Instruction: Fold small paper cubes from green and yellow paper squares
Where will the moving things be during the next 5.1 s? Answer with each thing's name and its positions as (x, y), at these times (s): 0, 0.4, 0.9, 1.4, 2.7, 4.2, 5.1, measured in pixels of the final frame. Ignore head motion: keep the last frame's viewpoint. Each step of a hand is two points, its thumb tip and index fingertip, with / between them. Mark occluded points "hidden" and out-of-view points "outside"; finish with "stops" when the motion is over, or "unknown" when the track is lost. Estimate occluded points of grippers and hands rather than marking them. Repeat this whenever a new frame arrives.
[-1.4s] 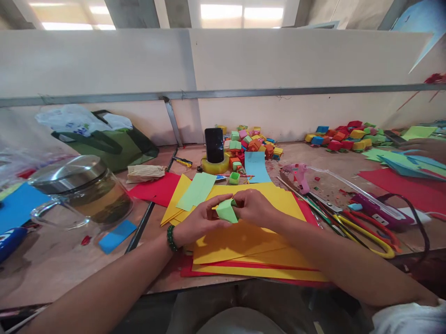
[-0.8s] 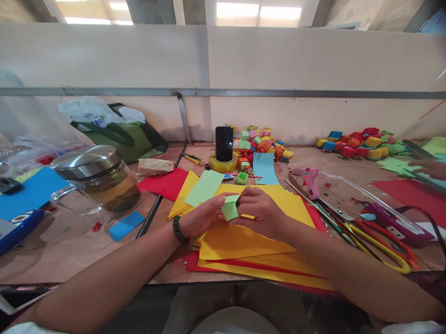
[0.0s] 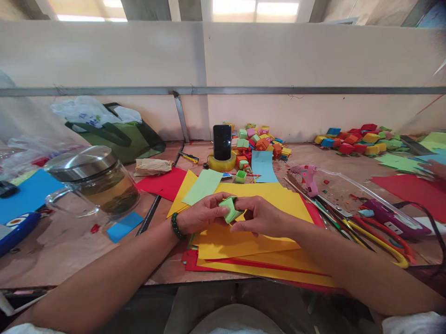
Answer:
left hand: (228, 209)/(236, 199) (227, 202)/(238, 202) (227, 199)/(235, 205) (223, 197)/(237, 195) (227, 197)/(242, 208) (225, 196)/(236, 199) (227, 195)/(236, 200)
right hand: (228, 228)/(234, 225) (226, 227)/(234, 225) (227, 215)/(234, 218) (226, 222)/(236, 224) (229, 224)/(239, 228) (239, 213)/(236, 220) (230, 215)/(237, 221)

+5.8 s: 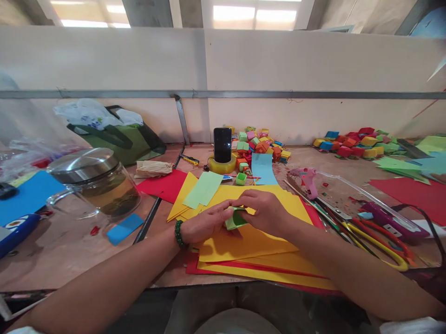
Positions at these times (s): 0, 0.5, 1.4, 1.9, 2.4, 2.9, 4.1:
small green paper cube: (236, 218) (237, 219) (238, 224) (237, 223) (236, 215) (232, 210) (231, 202)
left hand: (238, 213)/(248, 210) (243, 224)/(252, 211) (244, 245)/(253, 219) (237, 240)/(248, 218) (243, 231)/(247, 207) (236, 227)/(241, 195) (239, 216)/(231, 190)
right hand: (239, 209)/(233, 208) (240, 211)/(235, 209) (240, 212)/(233, 215) (245, 213)/(242, 215) (240, 209)/(236, 206) (249, 187)/(249, 199) (232, 213)/(236, 213)

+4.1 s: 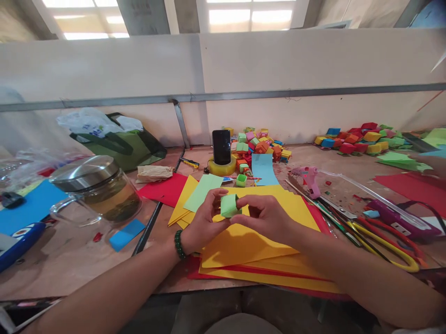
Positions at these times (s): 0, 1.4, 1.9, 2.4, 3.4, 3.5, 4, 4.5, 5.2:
small green paper cube: (229, 205) (268, 197) (266, 180) stops
light green paper strip: (202, 191) (209, 187) (193, 184) (219, 198) stops
yellow folded paper square: (184, 198) (184, 198) (184, 198) (192, 192) (213, 179) (238, 185) (251, 183) (235, 195) (234, 210)
left hand: (239, 219)/(230, 193) (212, 201)/(203, 183) (185, 185)/(189, 173) unknown
right hand: (230, 216)/(235, 216) (258, 192)/(271, 195) (237, 210)/(240, 213) (238, 214)/(240, 219) (240, 199)/(237, 176) (245, 187)/(246, 170) (238, 198)/(240, 174) (248, 189)/(245, 167) (255, 207)/(240, 208)

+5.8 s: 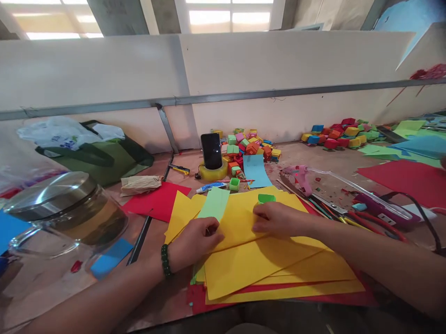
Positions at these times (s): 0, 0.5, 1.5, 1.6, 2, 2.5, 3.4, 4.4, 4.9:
yellow folded paper square: (238, 225) (244, 240) (236, 250) (236, 250) (236, 250) (241, 238) (241, 244) (246, 237) (233, 252)
left hand: (223, 235)/(217, 240) (224, 247)/(224, 248) (232, 234)/(226, 245) (233, 235)/(227, 246) (229, 234)/(233, 233) (227, 265)/(235, 261) (225, 270)/(228, 268) (231, 267)/(231, 267) (225, 230)/(222, 244)
right hand: (255, 229)/(259, 227) (247, 238)/(249, 218) (233, 231)/(253, 234) (233, 230)/(255, 233) (233, 228)/(253, 233) (241, 220)/(254, 225) (250, 271)/(248, 266) (238, 229)/(243, 218) (227, 239)/(241, 234)

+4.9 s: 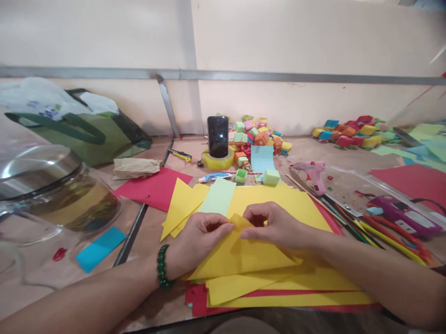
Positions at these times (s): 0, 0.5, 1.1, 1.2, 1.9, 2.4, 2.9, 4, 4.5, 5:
yellow folded paper square: (238, 250) (239, 253) (238, 254) (239, 253) (249, 239) (243, 242) (250, 249) (249, 250) (252, 247) (247, 240)
left hand: (233, 226)/(228, 242) (234, 229)/(233, 241) (235, 227)/(233, 239) (232, 224)/(234, 223) (227, 275)/(240, 274) (225, 280)/(234, 277) (227, 276)/(245, 275) (196, 306)/(207, 273) (190, 308)/(207, 272) (219, 267)/(220, 242)
right hand: (237, 238)/(250, 232) (237, 230)/(244, 232) (237, 231)/(246, 236) (237, 226)/(248, 232) (244, 219)/(239, 210) (254, 281)/(253, 276) (277, 282)/(265, 266) (317, 284)/(291, 270) (338, 285)/(309, 273) (267, 259)/(274, 244)

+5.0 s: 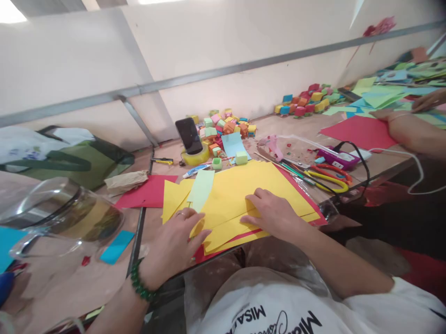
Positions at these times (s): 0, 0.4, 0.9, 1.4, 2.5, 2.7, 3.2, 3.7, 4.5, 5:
yellow folded paper square: (226, 208) (229, 205) (228, 211) (221, 213) (217, 211) (220, 209) (223, 208) (230, 212) (217, 198) (214, 201)
left hand: (207, 230)/(207, 215) (217, 218)/(209, 204) (219, 206)/(211, 199) (220, 196)/(216, 200) (214, 189)/(210, 198) (215, 202)/(217, 197) (220, 229)/(223, 227) (194, 252)/(201, 237) (209, 209)/(206, 184) (207, 190)/(210, 192)
right hand: (243, 216)/(248, 206) (239, 218)/(243, 203) (241, 217)/(243, 208) (236, 203)/(243, 207) (235, 205)/(226, 206) (232, 216)/(226, 218) (228, 216)/(231, 213) (256, 195)/(256, 191) (223, 204)/(218, 186) (216, 191)/(219, 190)

